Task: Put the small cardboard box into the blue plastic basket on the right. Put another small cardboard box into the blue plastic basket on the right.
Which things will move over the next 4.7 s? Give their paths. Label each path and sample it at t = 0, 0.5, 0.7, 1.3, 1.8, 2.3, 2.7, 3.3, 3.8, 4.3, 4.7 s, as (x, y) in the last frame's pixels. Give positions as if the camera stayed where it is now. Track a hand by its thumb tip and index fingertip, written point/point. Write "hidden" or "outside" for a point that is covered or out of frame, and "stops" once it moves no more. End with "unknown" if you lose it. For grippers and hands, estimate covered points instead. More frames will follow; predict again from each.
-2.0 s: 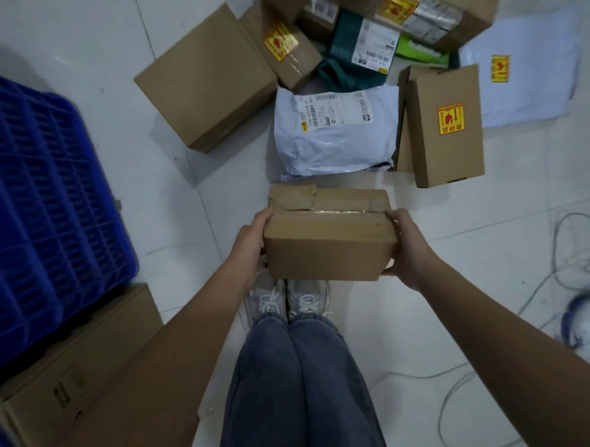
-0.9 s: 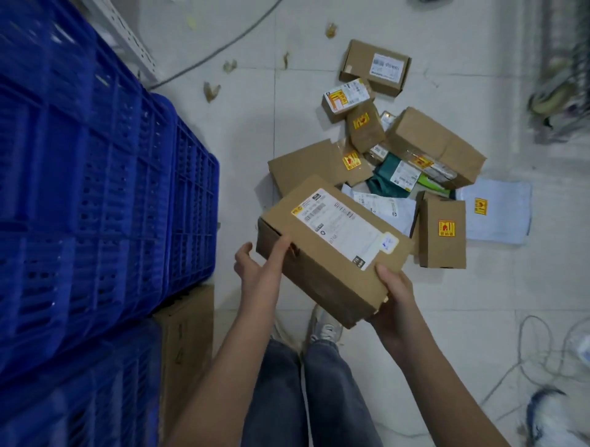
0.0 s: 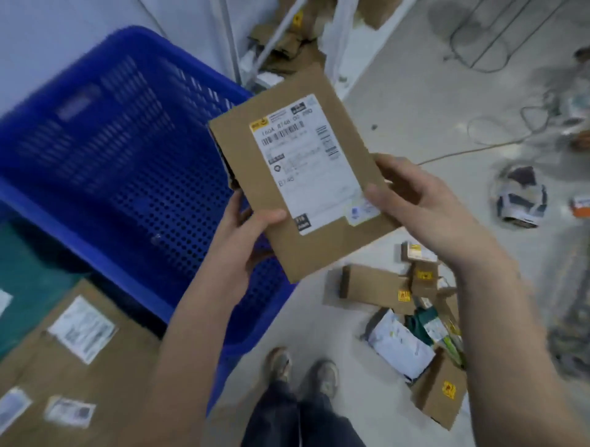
cardboard box with white shipping label: (302, 173) (226, 245) (232, 264) (234, 273) (225, 273) stops
taller cardboard box with white shipping label: (369, 284) (369, 284) (369, 284) (369, 284) (369, 284) (369, 284) (369, 284) (378, 301) (387, 300) (389, 305) (404, 303)
left hand: (282, 211)/(260, 182) (219, 245)/(212, 251) (221, 266)/(209, 275) (242, 290)/(218, 293) (252, 214)/(245, 202) (437, 220)/(438, 222) (386, 294)/(378, 290) (373, 287)/(366, 289) (374, 274)/(372, 285) (380, 279)/(385, 288) (402, 283)/(387, 284)
right hand: (364, 185)/(358, 156) (228, 234)/(235, 220) (243, 260)/(245, 245) (252, 270)/(250, 256) (263, 176)/(258, 174) (471, 263)/(469, 261) (430, 327)/(426, 327) (402, 307)/(395, 309) (424, 311)/(400, 311) (423, 300)/(405, 304) (418, 311)/(421, 310)

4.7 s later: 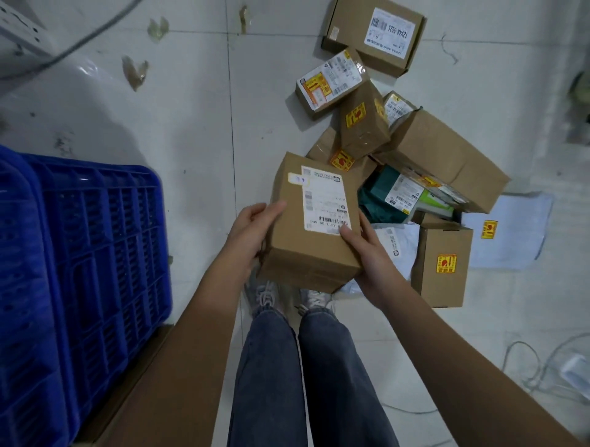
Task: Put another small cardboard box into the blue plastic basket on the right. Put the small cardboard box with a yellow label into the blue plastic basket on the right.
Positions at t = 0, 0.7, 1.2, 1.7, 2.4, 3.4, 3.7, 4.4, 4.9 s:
taller cardboard box with white shipping label: (313, 221) (204, 138) hidden hidden outside outside stops
left hand: (282, 198)/(272, 204) (73, 199)/(77, 131) unknown
right hand: (339, 227)/(351, 209) (294, 134)/(287, 102) unknown

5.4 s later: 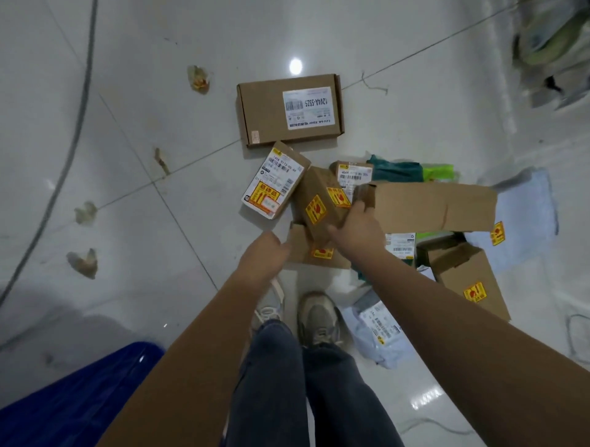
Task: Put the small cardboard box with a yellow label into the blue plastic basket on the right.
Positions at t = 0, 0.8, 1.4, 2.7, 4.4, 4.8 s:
small box with several yellow fragile stickers: (322, 201) (305, 213) (324, 216) hidden outside outside
left hand: (288, 242)/(282, 246) (320, 225)/(298, 214) (318, 238)/(316, 230) unknown
right hand: (328, 222)/(354, 209) (293, 264)/(317, 245) (352, 222)/(340, 224) unknown

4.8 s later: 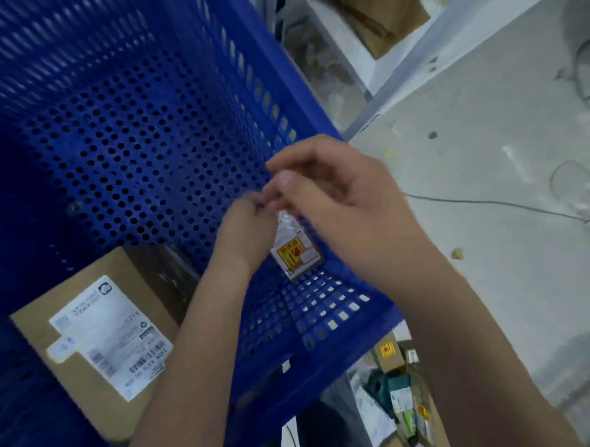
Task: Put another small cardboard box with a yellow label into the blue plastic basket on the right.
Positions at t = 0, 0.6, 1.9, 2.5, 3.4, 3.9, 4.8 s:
small box with white and yellow label: (425, 306) (425, 306) (429, 310) (452, 312) outside outside (229, 260)
left hand: (277, 204)/(282, 199) (491, 315)/(488, 321) (418, 292)/(417, 299) (452, 306)/(440, 296) (568, 310)/(540, 282) outside (238, 286)/(233, 282)
right hand: (270, 173)/(259, 172) (440, 349)/(452, 355) (421, 320)/(421, 312) (449, 319)/(436, 323) outside outside (246, 274)/(254, 258)

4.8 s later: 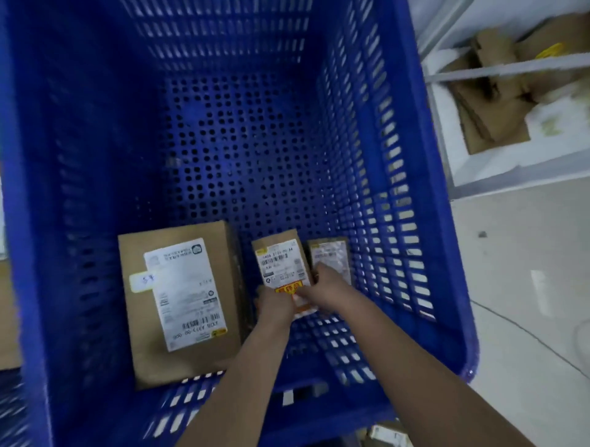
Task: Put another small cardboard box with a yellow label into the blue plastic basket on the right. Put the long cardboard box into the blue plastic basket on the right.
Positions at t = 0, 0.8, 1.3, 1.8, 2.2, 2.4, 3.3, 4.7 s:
long flat cardboard box labeled 12V4A: (441, 408) (441, 408) (441, 408) (441, 408) (441, 408) (441, 408) (439, 405) outside
left hand: (279, 294)/(273, 287) (284, 293)/(276, 292) (413, 216)/(427, 217) (515, 395)/(504, 369) (454, 386)/(439, 369) (471, 396)/(456, 382) (442, 381)/(435, 374) outside
right hand: (293, 288)/(303, 276) (314, 313)/(329, 281) (421, 252)/(420, 217) (484, 416)/(478, 413) outside outside (437, 431)/(433, 435) outside

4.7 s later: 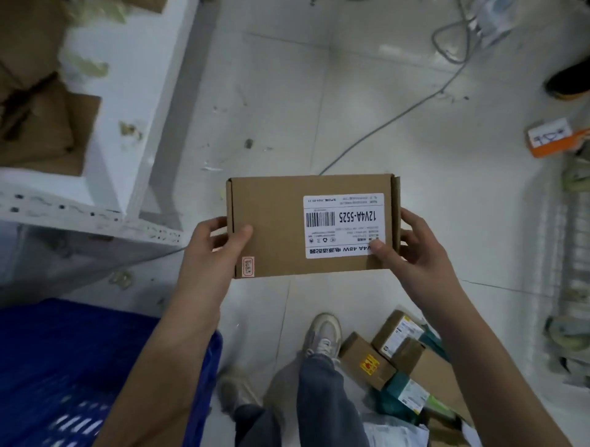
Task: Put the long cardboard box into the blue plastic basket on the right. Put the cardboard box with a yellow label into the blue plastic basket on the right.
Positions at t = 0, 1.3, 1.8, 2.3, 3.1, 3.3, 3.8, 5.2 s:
long flat cardboard box labeled 12V4A: (313, 225) outside outside outside outside hidden hidden hidden
left hand: (243, 218)/(227, 210) outside outside outside outside outside (356, 421)/(348, 423) (363, 346)/(347, 347)
right hand: (370, 239)/(391, 204) outside (12, 433)/outside (58, 410)/(20, 378) outside (236, 356)/(223, 353) outside (396, 381)/(385, 383)

